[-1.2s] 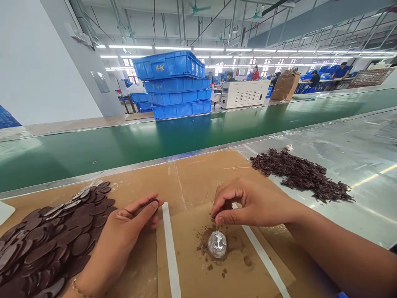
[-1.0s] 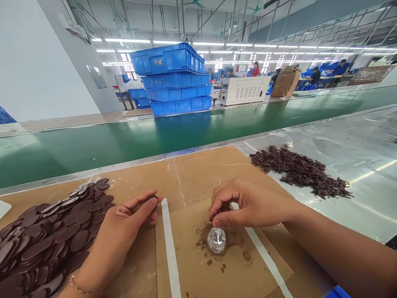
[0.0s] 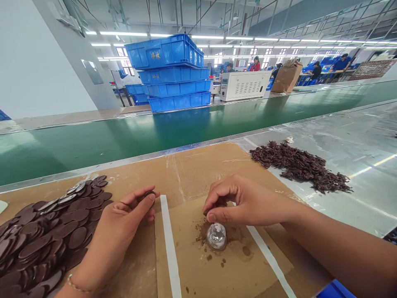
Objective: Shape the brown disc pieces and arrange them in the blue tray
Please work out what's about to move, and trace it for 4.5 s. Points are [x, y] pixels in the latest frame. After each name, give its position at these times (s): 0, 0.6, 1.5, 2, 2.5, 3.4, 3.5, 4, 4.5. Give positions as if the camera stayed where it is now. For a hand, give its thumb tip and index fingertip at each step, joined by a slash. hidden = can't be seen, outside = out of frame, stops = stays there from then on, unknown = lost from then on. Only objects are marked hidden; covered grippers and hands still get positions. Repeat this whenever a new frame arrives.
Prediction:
brown oval disc: [151, 195] [149, 194] [185, 217] [182, 215] [179, 213] [185, 220] [185, 221] [183, 222] [182, 231]
small brown legged figure: [207, 218] [207, 222] [205, 202] [206, 213] [205, 215] [190, 215] [189, 217] [187, 218] [184, 224]
left hand: [156, 194]/[153, 188] [158, 195]/[153, 185] [193, 230]/[183, 202] [191, 225]/[182, 201] [183, 222]/[178, 200] [192, 233]/[186, 206] [192, 234]/[187, 206] [194, 230]/[184, 208] [190, 217]/[181, 218]
right hand: [208, 221]/[205, 219] [208, 227]/[205, 223] [203, 195]/[203, 194] [203, 209]/[206, 211] [209, 215]/[211, 215] [194, 215]/[190, 211] [192, 216]/[189, 212] [187, 220]/[192, 222] [183, 220]/[193, 223]

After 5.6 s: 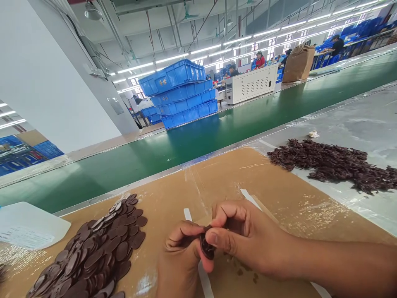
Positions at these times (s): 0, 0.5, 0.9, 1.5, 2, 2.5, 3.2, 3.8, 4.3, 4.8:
brown oval disc: [206, 246] [207, 249] [208, 250] [208, 250] [208, 250] [208, 250] [209, 250] [209, 250] [210, 252] [211, 236]
small brown legged figure: [208, 241] [209, 244] [210, 246] [210, 246] [210, 246] [210, 246] [210, 246] [211, 246] [212, 247] [214, 234]
left hand: [212, 234]/[202, 235] [214, 237]/[202, 238] [214, 238]/[203, 238] [213, 240]/[203, 238] [213, 238]/[203, 237] [213, 238]/[202, 238] [214, 238]/[204, 238] [215, 237]/[203, 238] [216, 242]/[205, 239] [221, 249]/[207, 223]
right hand: [208, 238]/[221, 239] [208, 242]/[222, 244] [209, 240]/[224, 242] [209, 243]/[224, 244] [209, 244]/[224, 247] [209, 245]/[224, 246] [210, 246]/[224, 245] [209, 246]/[225, 245] [206, 241]/[225, 248] [211, 230]/[208, 230]

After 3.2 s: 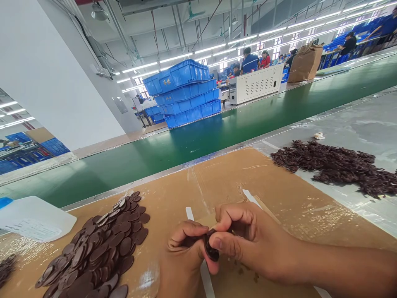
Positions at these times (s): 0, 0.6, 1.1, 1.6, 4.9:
brown oval disc: [210, 248] [211, 247] [212, 249] [213, 234] hidden
small brown legged figure: [212, 243] [213, 243] [213, 244] [215, 232] hidden
left hand: [216, 236]/[205, 236] [216, 235]/[205, 236] [218, 240]/[206, 237] [222, 246]/[209, 221] unknown
right hand: [212, 243]/[225, 243] [211, 242]/[227, 243] [208, 238]/[226, 246] [212, 228]/[210, 228] [313, 172]/[315, 170]

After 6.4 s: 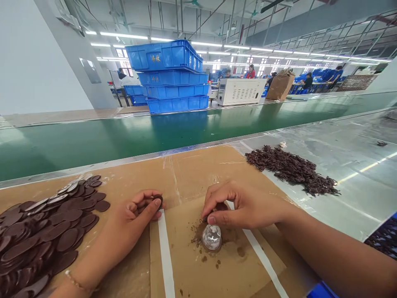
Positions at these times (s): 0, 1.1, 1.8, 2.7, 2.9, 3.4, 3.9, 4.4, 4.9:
brown oval disc: [158, 200] [158, 200] [157, 200] [174, 213] [172, 212] [169, 211] [167, 214] [168, 217] [168, 220]
small brown legged figure: [205, 220] [205, 220] [204, 225] [179, 188] [173, 193] [173, 196] [172, 203] [169, 211] [170, 215]
left hand: [161, 198]/[160, 195] [162, 197]/[160, 195] [163, 198]/[159, 196] [175, 224]/[175, 196] [177, 225]/[171, 197] [178, 224]/[169, 195] [173, 227]/[166, 201] [174, 226]/[169, 202] [175, 223]/[171, 206]
right hand: [209, 224]/[203, 222] [207, 222]/[203, 223] [206, 228]/[202, 226] [180, 180]/[182, 185] [172, 186]/[175, 191] [174, 191]/[175, 194] [173, 198]/[176, 202] [172, 210]/[172, 209] [169, 212]/[180, 221]

